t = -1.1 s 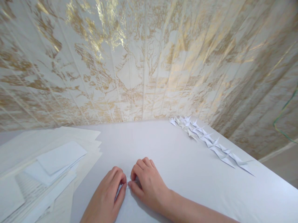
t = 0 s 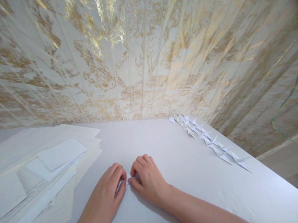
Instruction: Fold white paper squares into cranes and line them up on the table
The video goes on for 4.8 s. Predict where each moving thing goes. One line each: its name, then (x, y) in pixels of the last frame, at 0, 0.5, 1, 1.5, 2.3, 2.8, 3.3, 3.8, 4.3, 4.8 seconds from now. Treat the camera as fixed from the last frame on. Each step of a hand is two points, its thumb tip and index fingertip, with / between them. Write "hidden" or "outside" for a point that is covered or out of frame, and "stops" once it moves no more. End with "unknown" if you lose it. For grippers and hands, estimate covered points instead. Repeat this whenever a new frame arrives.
left hand: (125, 178)/(125, 184) (123, 179)/(125, 185) (123, 180)/(124, 187) (124, 180)/(124, 187) (121, 181)/(126, 184) (126, 182)/(127, 180) (120, 186)/(128, 179) (119, 187)/(128, 181) (124, 185)/(130, 179) (119, 187)/(129, 181)

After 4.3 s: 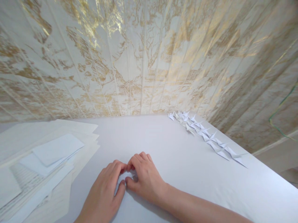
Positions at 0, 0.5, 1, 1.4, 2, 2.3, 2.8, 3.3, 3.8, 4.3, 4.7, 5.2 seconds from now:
right hand: (128, 178)/(128, 173) (126, 180)/(127, 174) (138, 176)/(130, 174) (139, 176)/(131, 175) (140, 176)/(131, 176) (140, 176)/(131, 176) (140, 176)/(130, 176) (137, 173)/(130, 176) (135, 175)/(130, 175) (141, 176)/(130, 176) (136, 176)/(130, 174) (130, 178)/(130, 175)

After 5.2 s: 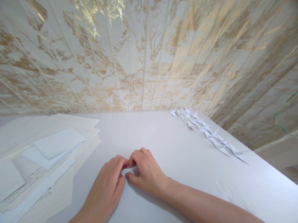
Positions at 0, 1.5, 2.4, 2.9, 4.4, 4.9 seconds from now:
left hand: (121, 175)/(130, 172) (125, 172)/(129, 165) (125, 172)/(129, 166) (125, 172)/(128, 167) (126, 172)/(129, 168) (119, 175)/(128, 169)
right hand: (131, 172)/(131, 169) (131, 172)/(127, 168) (133, 171)/(126, 170) (134, 171)/(127, 169) (133, 170)/(127, 170) (137, 170)/(128, 169)

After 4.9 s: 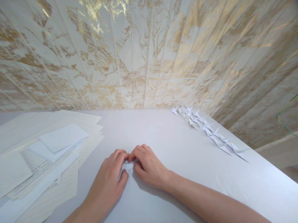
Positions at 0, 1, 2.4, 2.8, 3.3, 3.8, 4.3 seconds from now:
left hand: (121, 170)/(130, 164) (127, 159)/(125, 167) (123, 165)/(128, 164) (121, 175)/(131, 168) (125, 176)/(128, 173) (125, 161)/(126, 167) (125, 172)/(129, 170)
right hand: (139, 165)/(130, 164) (132, 166)/(134, 166) (139, 167)/(124, 158) (134, 169)/(125, 159) (140, 170)/(128, 162) (132, 167)/(131, 168) (137, 170)/(130, 168)

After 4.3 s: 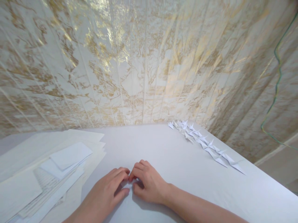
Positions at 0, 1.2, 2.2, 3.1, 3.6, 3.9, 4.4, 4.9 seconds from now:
small folded white paper square: (129, 185) (135, 178) (133, 177) (127, 171) (129, 176) (130, 167) (127, 167) (128, 171)
left hand: (125, 188)/(129, 186) (134, 172)/(136, 174) (131, 171)/(132, 174) (134, 166)/(133, 173) (128, 170)/(130, 152) (132, 163)/(128, 153) (131, 162)/(132, 158) (132, 167)/(133, 158)
right hand: (137, 185)/(130, 184) (145, 168)/(136, 169) (139, 169)/(135, 171) (132, 172)/(133, 170) (132, 170)/(128, 170) (134, 164)/(134, 165) (132, 164)/(128, 168) (128, 171)/(131, 170)

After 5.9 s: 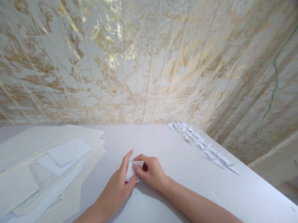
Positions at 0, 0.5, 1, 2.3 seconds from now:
left hand: (138, 169)/(133, 151) (137, 165)/(135, 152) (135, 163)/(137, 157) (136, 162)/(135, 156)
right hand: (137, 167)/(131, 165) (134, 165)/(134, 168) (136, 162)/(134, 166) (138, 157)/(137, 155)

